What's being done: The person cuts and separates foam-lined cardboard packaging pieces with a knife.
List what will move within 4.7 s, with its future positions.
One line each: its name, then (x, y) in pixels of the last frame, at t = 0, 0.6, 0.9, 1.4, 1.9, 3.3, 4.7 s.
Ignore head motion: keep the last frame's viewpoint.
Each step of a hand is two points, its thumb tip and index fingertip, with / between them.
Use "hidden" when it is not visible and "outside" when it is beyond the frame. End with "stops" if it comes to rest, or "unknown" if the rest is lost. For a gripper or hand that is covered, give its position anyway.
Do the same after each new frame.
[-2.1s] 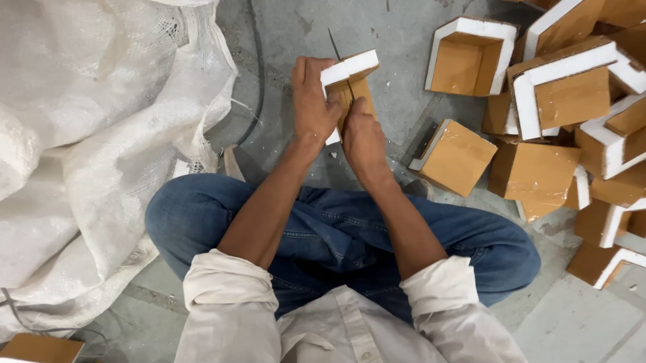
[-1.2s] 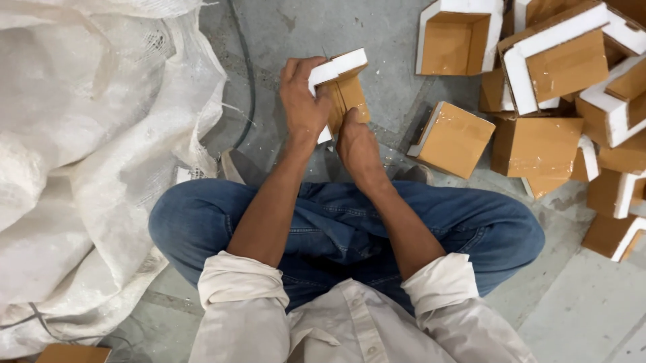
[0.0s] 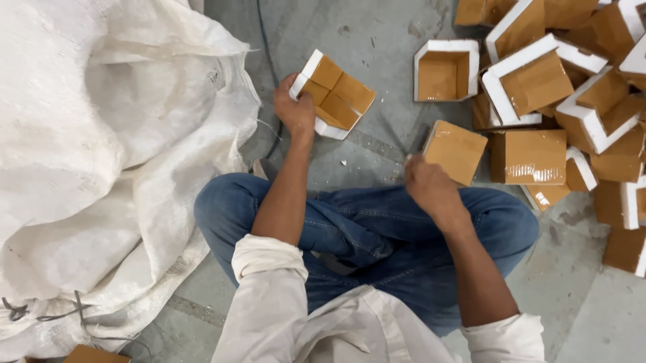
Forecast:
knife with worn handle: (414, 151) hidden hidden hidden (356, 130) stops
foam-lined cardboard corner piece: (331, 95) (367, 115) (363, 122) (353, 122) (366, 99) (354, 120) (407, 156)
foam-lined cardboard offcut strip: hidden hidden hidden (434, 101) (423, 86) hidden hidden
left hand: (303, 94)/(295, 75) (341, 105)/(348, 76) (354, 115)/(352, 80) (349, 112)/(344, 90) (347, 119)/(363, 93) (338, 122)/(353, 97) (385, 136)/(389, 137)
right hand: (405, 167)/(410, 167) (393, 112)/(419, 67) (381, 115)/(390, 104) (416, 100)/(417, 89) (406, 89)/(406, 92) outside (435, 199)/(430, 164)

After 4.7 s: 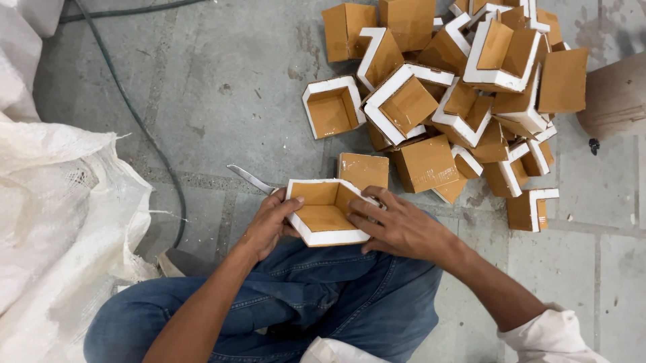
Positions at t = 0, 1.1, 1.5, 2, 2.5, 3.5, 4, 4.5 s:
knife with worn handle: (258, 183) (258, 183) (258, 183) (266, 175) (305, 172) (287, 158) hidden hidden
foam-lined cardboard corner piece: (327, 212) (528, 23) hidden hidden hidden hidden hidden hidden
foam-lined cardboard corner piece: hidden hidden hidden outside outside outside (173, 170) (206, 162)
left hand: (299, 197)/(306, 192) (305, 189)/(307, 181) (293, 210)/(284, 192) outside outside outside (215, 168)/(205, 148) (234, 167)/(203, 139)
right hand: (366, 250)/(350, 217) (508, 50)/(505, 24) (320, 141)/(327, 127) (290, 188)/(293, 170) (300, 165)/(307, 160) (302, 153)/(317, 158) unknown

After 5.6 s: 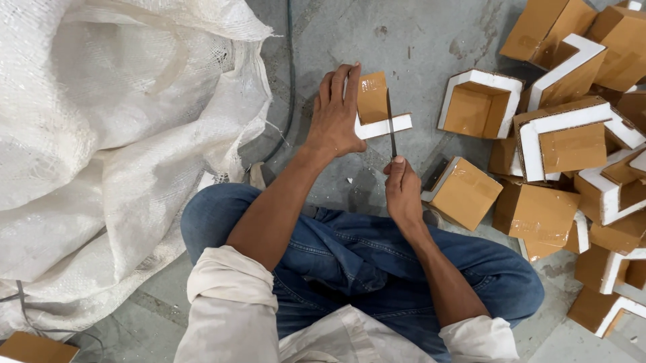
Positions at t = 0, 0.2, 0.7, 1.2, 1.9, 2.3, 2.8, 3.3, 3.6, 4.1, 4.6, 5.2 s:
knife with worn handle: (393, 139) (392, 139) (391, 137) (389, 141) (381, 121) (380, 128) (380, 140) (375, 134) (367, 115) (369, 146) (365, 142) (367, 139)
left hand: (361, 148)/(356, 67) (359, 148)/(361, 75) (360, 142)/(363, 122) (362, 135)/(359, 116) (354, 125)/(361, 114) (356, 132)/(358, 116) (354, 131)/(359, 118) (356, 127)/(360, 111) stops
right hand: (400, 157)/(387, 173) (400, 155)/(388, 172) (399, 153)/(387, 170) (396, 158)/(387, 175) (386, 137)/(379, 155) (379, 155)/(384, 154) (378, 172)/(385, 170) (370, 161)/(378, 157) (365, 146)/(375, 137) (364, 170)/(371, 168) (360, 161)/(367, 155) (364, 161)/(370, 156)

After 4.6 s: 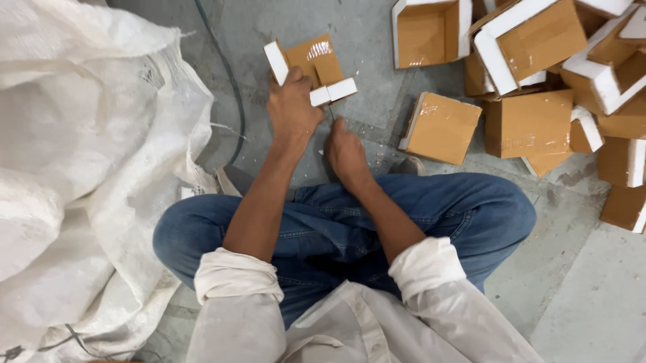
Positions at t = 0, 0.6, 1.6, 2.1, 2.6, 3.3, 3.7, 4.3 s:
knife with worn handle: (331, 111) (332, 107) (359, 103) (340, 96) (334, 89) (312, 52) (327, 88) (323, 84)
foam-lined cardboard corner piece: (310, 69) (309, 67) (324, 91) (326, 89) (323, 90) stops
left hand: (314, 102)/(310, 89) (313, 98)/(311, 84) (326, 136)/(322, 117) (317, 92)/(294, 60) (313, 89)/(297, 67) (311, 93)/(299, 74) (306, 90)/(299, 67) (308, 89)/(307, 63)
right hand: (331, 131)/(337, 124) (337, 130)/(341, 123) (363, 125)/(371, 130) (348, 121)/(358, 124) (344, 122)/(351, 115) (323, 94)/(334, 73) (336, 114)/(342, 108) (330, 105)/(337, 97)

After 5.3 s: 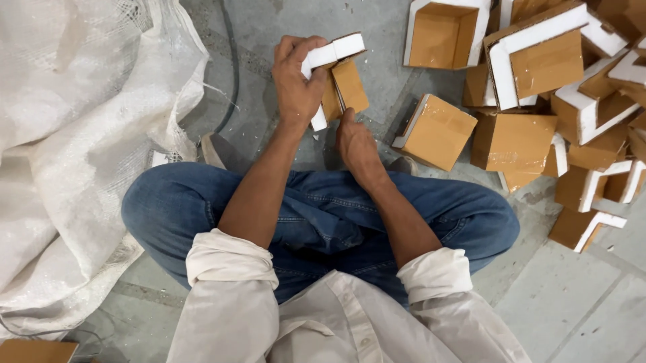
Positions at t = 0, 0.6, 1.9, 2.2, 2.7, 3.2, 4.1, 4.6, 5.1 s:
knife with worn handle: (340, 99) (403, 103) (367, 125) stops
foam-lined cardboard corner piece: (331, 79) (333, 79) (329, 145) (315, 132) (334, 105) (363, 83) (331, 78) (350, 71) (353, 89)
foam-lined cardboard offcut strip: hidden hidden hidden (403, 137) (384, 119) (432, 79) (450, 55) outside hidden
left hand: (316, 71)/(323, 44) (310, 75)/(314, 43) (320, 128)/(334, 92) (316, 118)/(325, 78) (321, 103)/(352, 71) (345, 116)/(368, 95) (343, 86)/(342, 67) (359, 77)/(359, 60) (340, 78)/(329, 42)
right hand: (344, 128)/(349, 122) (394, 126)/(401, 121) (362, 137)/(368, 110) (390, 133)/(392, 106) (375, 106)/(377, 93) (421, 77)/(413, 63) (469, 28)/(450, 27) (84, 275)/(29, 234) (375, 99)/(392, 73)

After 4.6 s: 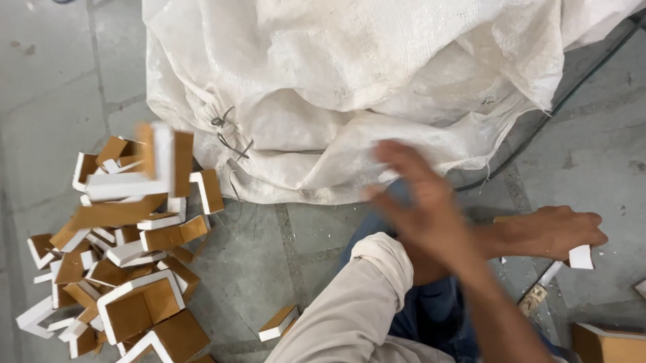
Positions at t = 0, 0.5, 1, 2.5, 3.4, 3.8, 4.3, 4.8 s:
knife with worn handle: (541, 286) (541, 286) (541, 286) (538, 265) (560, 266) (565, 272) outside (603, 264)
foam-lined cardboard corner piece: (571, 247) (576, 264) outside hidden hidden hidden hidden hidden
foam-lined cardboard offcut strip: (141, 176) hidden hidden (134, 189) (134, 189) (134, 189) hidden hidden
foam-lined cardboard corner piece: hidden hidden hidden outside outside (189, 299) (630, 215) (608, 213)
left hand: (575, 257)/(587, 248) (577, 249)/(594, 222) (621, 272)/(635, 235) (214, 301)/(201, 281) outside (226, 292)/(218, 280) (568, 233)/(625, 217) (528, 236)/(596, 169)
right hand: (373, 200)/(381, 157) (588, 288)/(617, 285) outside (517, 275)/(530, 290) (545, 285)/(544, 284) (563, 273)/(566, 282) outside/(630, 338) (584, 287)/(551, 272)

